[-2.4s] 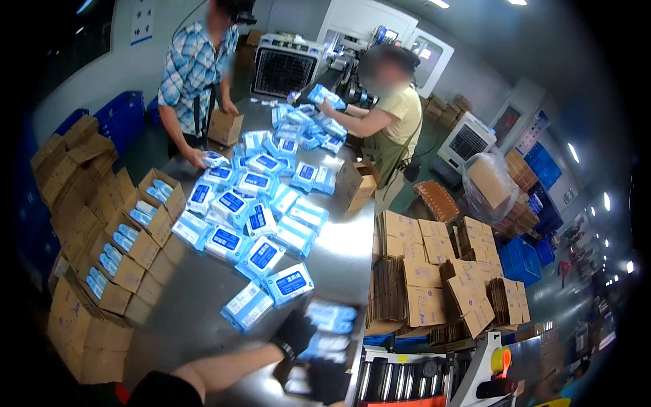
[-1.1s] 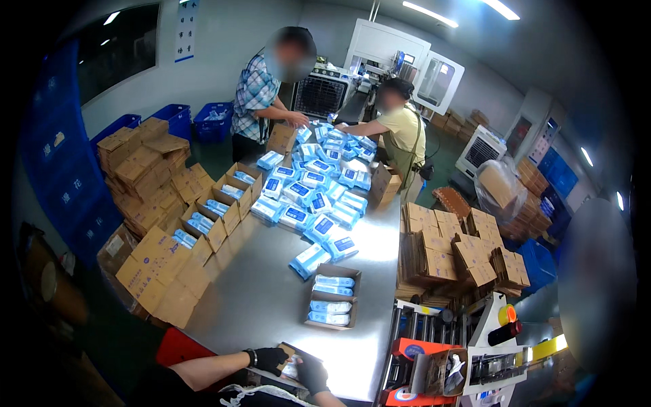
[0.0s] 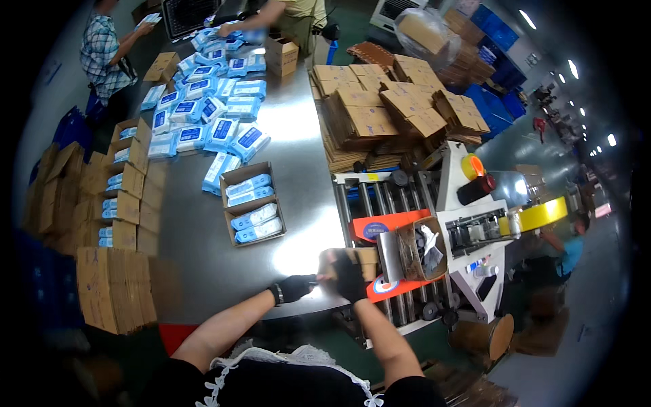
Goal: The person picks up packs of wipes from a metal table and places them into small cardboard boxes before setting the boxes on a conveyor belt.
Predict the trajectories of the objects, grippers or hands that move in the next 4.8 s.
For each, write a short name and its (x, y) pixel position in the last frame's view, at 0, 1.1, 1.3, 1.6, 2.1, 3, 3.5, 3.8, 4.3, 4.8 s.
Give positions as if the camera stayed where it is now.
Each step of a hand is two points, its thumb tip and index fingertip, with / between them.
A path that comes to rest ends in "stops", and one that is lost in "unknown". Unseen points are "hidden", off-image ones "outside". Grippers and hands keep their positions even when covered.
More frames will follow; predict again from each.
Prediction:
small cardboard box of wipes: (255, 224) (242, 259) (294, 269) (357, 258) (363, 257) hidden hidden hidden hidden hidden
small cardboard box of wipes: (248, 187) (248, 187) (248, 187) (248, 187) (213, 247) (219, 259) (339, 265) hidden hidden hidden
left hand: (310, 292)/(319, 278) (235, 261)/(229, 247) (284, 263)/(279, 249) (240, 202)/(227, 201) (189, 260)/(187, 260) (208, 269)/(193, 256) (306, 302)/(309, 281) (246, 290)/(246, 281) (87, 196)/(82, 185) (135, 138)/(137, 135)
right hand: (325, 276)/(331, 256) (233, 265)/(234, 255) (261, 267)/(263, 254) (327, 265)/(331, 244) (335, 264)/(330, 246) (197, 264)/(197, 249) (312, 272)/(316, 253) (347, 258)/(349, 242) (125, 249)/(112, 228) (122, 218)/(125, 217)

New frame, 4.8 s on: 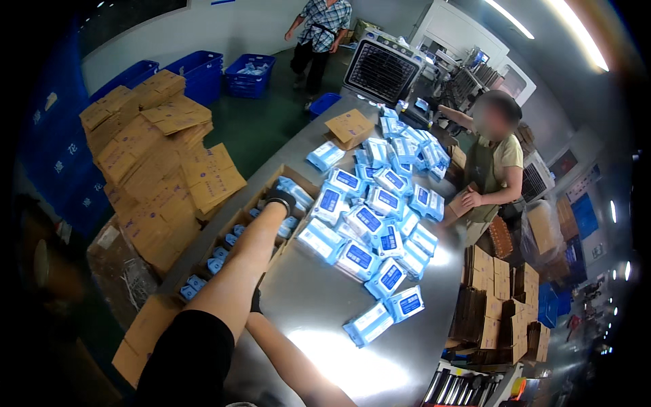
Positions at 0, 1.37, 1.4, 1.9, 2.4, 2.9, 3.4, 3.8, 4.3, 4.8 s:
small cardboard box of wipes: (195, 288) outside outside outside outside hidden hidden hidden hidden hidden
small cardboard box of wipes: (219, 261) (316, 393) (316, 393) (316, 393) (325, 398) outside outside outside outside hidden
small cardboard box of wipes: (237, 236) (323, 373) (323, 373) (323, 373) (323, 373) (323, 373) (323, 373) (323, 373) (300, 391) (302, 391)
small cardboard box of wipes: (259, 212) (329, 345) stops
small cardboard box of wipes: (292, 193) (329, 311) stops
left hand: (296, 201)/(298, 196) outside outside outside/(338, 399) outside outside outside/(314, 395) (351, 402)/(345, 399) (277, 393)/(272, 387) outside/(290, 397)
right hand: (231, 283)/(232, 280) outside outside outside outside outside outside outside outside/(332, 401) (311, 401)/(315, 392)

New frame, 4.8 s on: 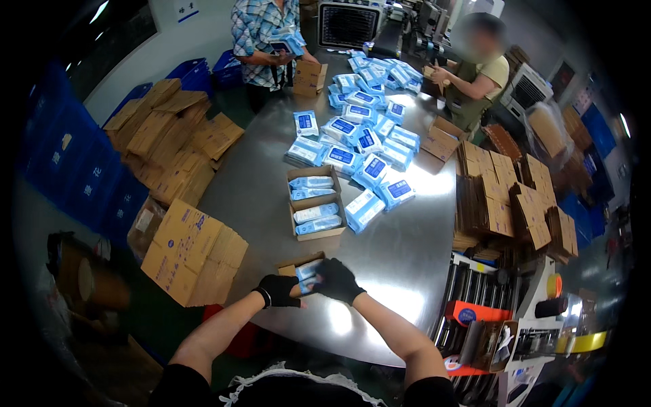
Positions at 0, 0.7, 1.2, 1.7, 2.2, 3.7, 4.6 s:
small cardboard box of wipes: (305, 275) (365, 305) (448, 337) hidden hidden hidden hidden
small cardboard box of wipes: (317, 219) (317, 219) (313, 220) (298, 281) (310, 284) hidden hidden
small cardboard box of wipes: (312, 185) (312, 185) (312, 185) (312, 185) (312, 185) (305, 293) (440, 335)
left hand: (307, 304)/(299, 290) (346, 311)/(342, 284) (299, 238)/(294, 230) (280, 304)/(275, 299) (282, 278)/(282, 261) (301, 300)/(286, 282) (418, 346)/(425, 331)
right hand: (313, 284)/(318, 275) (338, 310)/(354, 290) (420, 325)/(433, 312) (314, 307)/(314, 280) (273, 269)/(279, 254) (302, 291)/(302, 276) (437, 337)/(449, 324)

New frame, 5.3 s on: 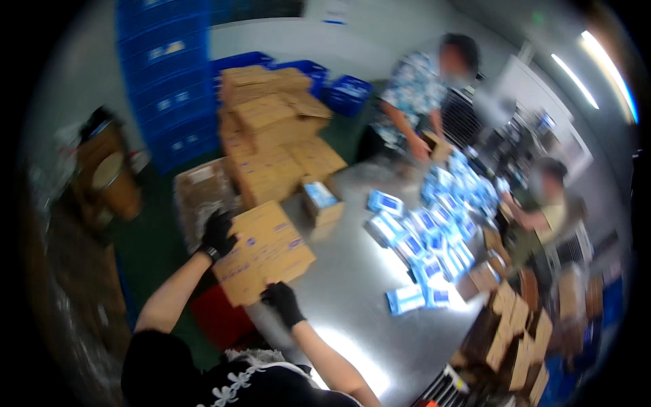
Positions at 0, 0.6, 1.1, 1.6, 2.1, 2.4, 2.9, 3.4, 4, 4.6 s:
folding cardboard box: (261, 251) (358, 285) (347, 299) (324, 302) (333, 330) (320, 327) (329, 309) (328, 322) (313, 321) (321, 329)
blue packs of wipes: (406, 299) (406, 299) (406, 299) (366, 326) (369, 328) (369, 328) (369, 328) (369, 328) (369, 328) (382, 288)
blue pack of wipes: (439, 295) (439, 295) (435, 300) (429, 309) stops
left hand: (237, 237)/(232, 221) (328, 301)/(330, 291) (320, 315)/(317, 305) (305, 302)/(306, 297) (316, 316)/(308, 291) (322, 328)/(328, 307) (331, 301)/(334, 292) (314, 336)/(322, 306) (281, 311)/(281, 308) (298, 321)/(296, 313)
right hand: (270, 282)/(264, 288) (369, 316)/(392, 310) (408, 270)/(423, 265) (372, 301)/(374, 299) (329, 339)/(339, 331) (316, 338)/(331, 324) (335, 316)/(339, 312) (347, 322)/(340, 318) (331, 324)/(342, 319) (381, 285)/(391, 300)

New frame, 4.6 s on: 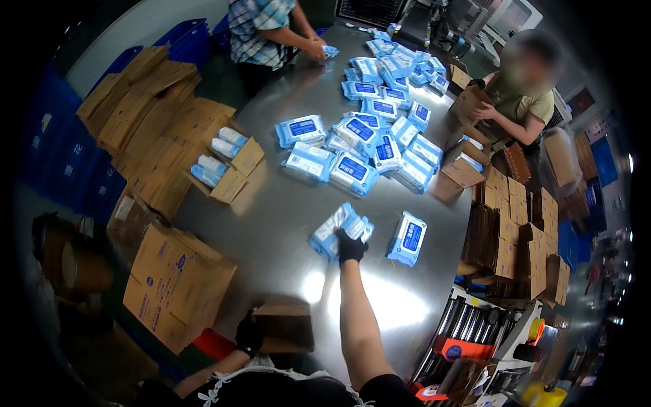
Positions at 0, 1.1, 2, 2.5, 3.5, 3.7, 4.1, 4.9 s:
folding cardboard box: (283, 326) (323, 330) (331, 334) (330, 319) hidden hidden hidden hidden
folding cardboard box: (168, 286) (168, 286) (168, 286) (168, 286) (179, 285) (196, 304) (312, 336) (328, 326)
blue packs of wipes: (340, 232) (324, 324) (329, 329) hidden hidden hidden hidden hidden
left hand: (261, 318)/(257, 308) (316, 315)/(314, 302) (306, 324)/(308, 308) (318, 316)/(314, 287) (161, 269)/(146, 252) (171, 293)/(151, 283) (323, 331)/(325, 317) (318, 340)/(324, 314)
right hand: (337, 230)/(358, 240) (326, 350)/(331, 333) (315, 350)/(328, 340) (322, 328)/(327, 319) (221, 316)/(225, 313) (230, 321)/(235, 311) (317, 339)/(323, 327) (354, 309)/(351, 307)

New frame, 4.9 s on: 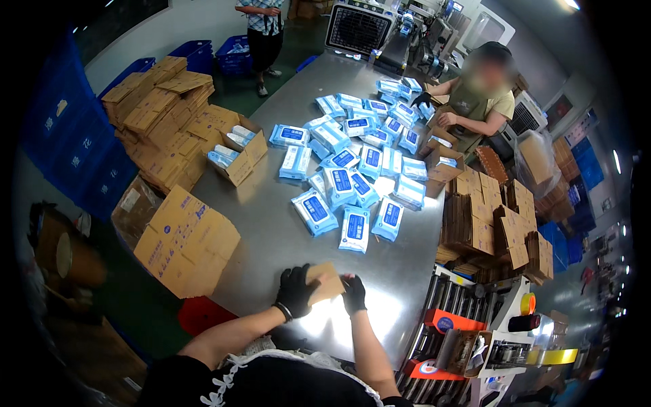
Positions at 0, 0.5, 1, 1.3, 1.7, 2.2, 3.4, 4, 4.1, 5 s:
folding cardboard box: (322, 284) (292, 265) (293, 269) (293, 273) (288, 280) (320, 300) (371, 317) hidden hidden hidden
folding cardboard box: (183, 240) (183, 240) (183, 240) (183, 240) (183, 240) (183, 240) (183, 240) (189, 240) (192, 240) (321, 297)
blue packs of wipes: (340, 185) (340, 185) (351, 188) (312, 224) (290, 221) (323, 291) hidden hidden hidden hidden
left hand: (313, 300)/(319, 268) (274, 278)/(279, 273) (272, 282)/(268, 272) (274, 291)/(268, 281) (268, 281)/(266, 277) (304, 293)/(302, 291) (343, 323)/(352, 312) (168, 231)/(154, 218) (174, 232)/(162, 219) (323, 295)/(321, 285)
right hand: (345, 279)/(342, 279) (285, 292)/(296, 277) (339, 188)/(361, 183) (305, 224)/(318, 220) (291, 223)/(291, 218) (297, 302)/(313, 286) (339, 318)/(357, 302) (306, 306)/(313, 293) (259, 294)/(263, 282) (319, 299)/(320, 293)

